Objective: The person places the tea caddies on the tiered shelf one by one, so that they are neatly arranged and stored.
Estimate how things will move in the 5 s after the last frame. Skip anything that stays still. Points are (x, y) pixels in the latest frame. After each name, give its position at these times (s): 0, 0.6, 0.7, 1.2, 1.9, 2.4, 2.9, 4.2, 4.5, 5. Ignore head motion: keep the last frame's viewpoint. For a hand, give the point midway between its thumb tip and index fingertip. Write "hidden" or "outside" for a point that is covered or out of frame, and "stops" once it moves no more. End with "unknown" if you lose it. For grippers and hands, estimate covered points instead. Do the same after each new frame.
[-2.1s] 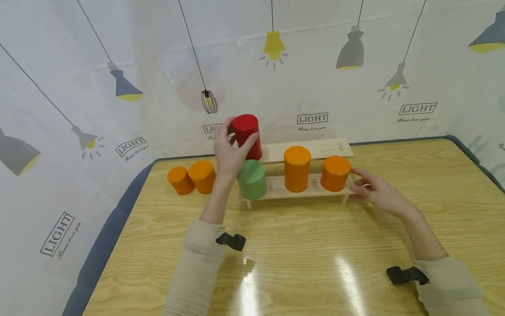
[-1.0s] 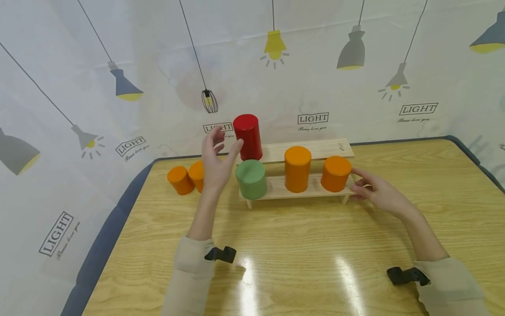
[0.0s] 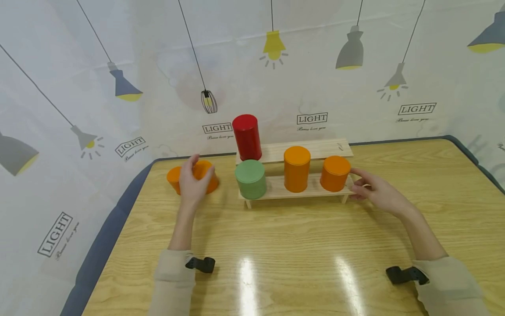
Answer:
wide orange tea caddy: (205, 176) (205, 176) (205, 176) (206, 178) (204, 170) (203, 163) (221, 159) (286, 123) (290, 122) (291, 124)
left hand: (209, 161) (208, 165) (208, 166) (207, 173) (206, 164) (204, 157) (222, 150) (287, 118) stops

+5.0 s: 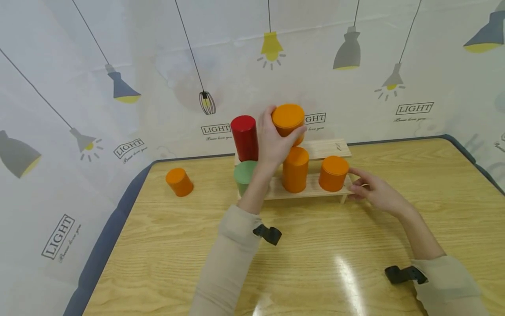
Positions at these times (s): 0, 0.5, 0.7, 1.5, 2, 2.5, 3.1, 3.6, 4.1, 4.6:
wide orange tea caddy: (289, 125) (290, 134) stops
left hand: (288, 118) (289, 128) (289, 129) (294, 118) (282, 119) (244, 133) (205, 154) (181, 167) (180, 174) (183, 176)

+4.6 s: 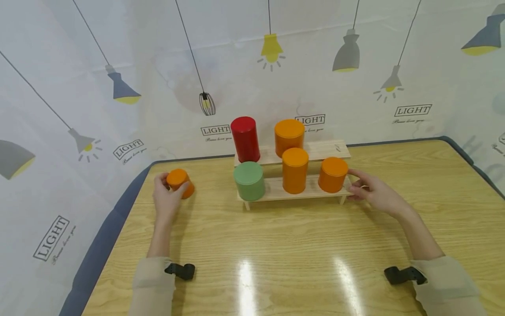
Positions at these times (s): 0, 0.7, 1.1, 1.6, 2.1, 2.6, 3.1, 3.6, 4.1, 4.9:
small orange tea caddy: (181, 183) (188, 170) (199, 163) (226, 160) (265, 150) (305, 141) (318, 137) (330, 137) (336, 137) (335, 139)
left hand: (182, 177) (191, 163) (201, 156) (227, 154) (266, 145) (304, 136) (317, 131) (328, 131) stops

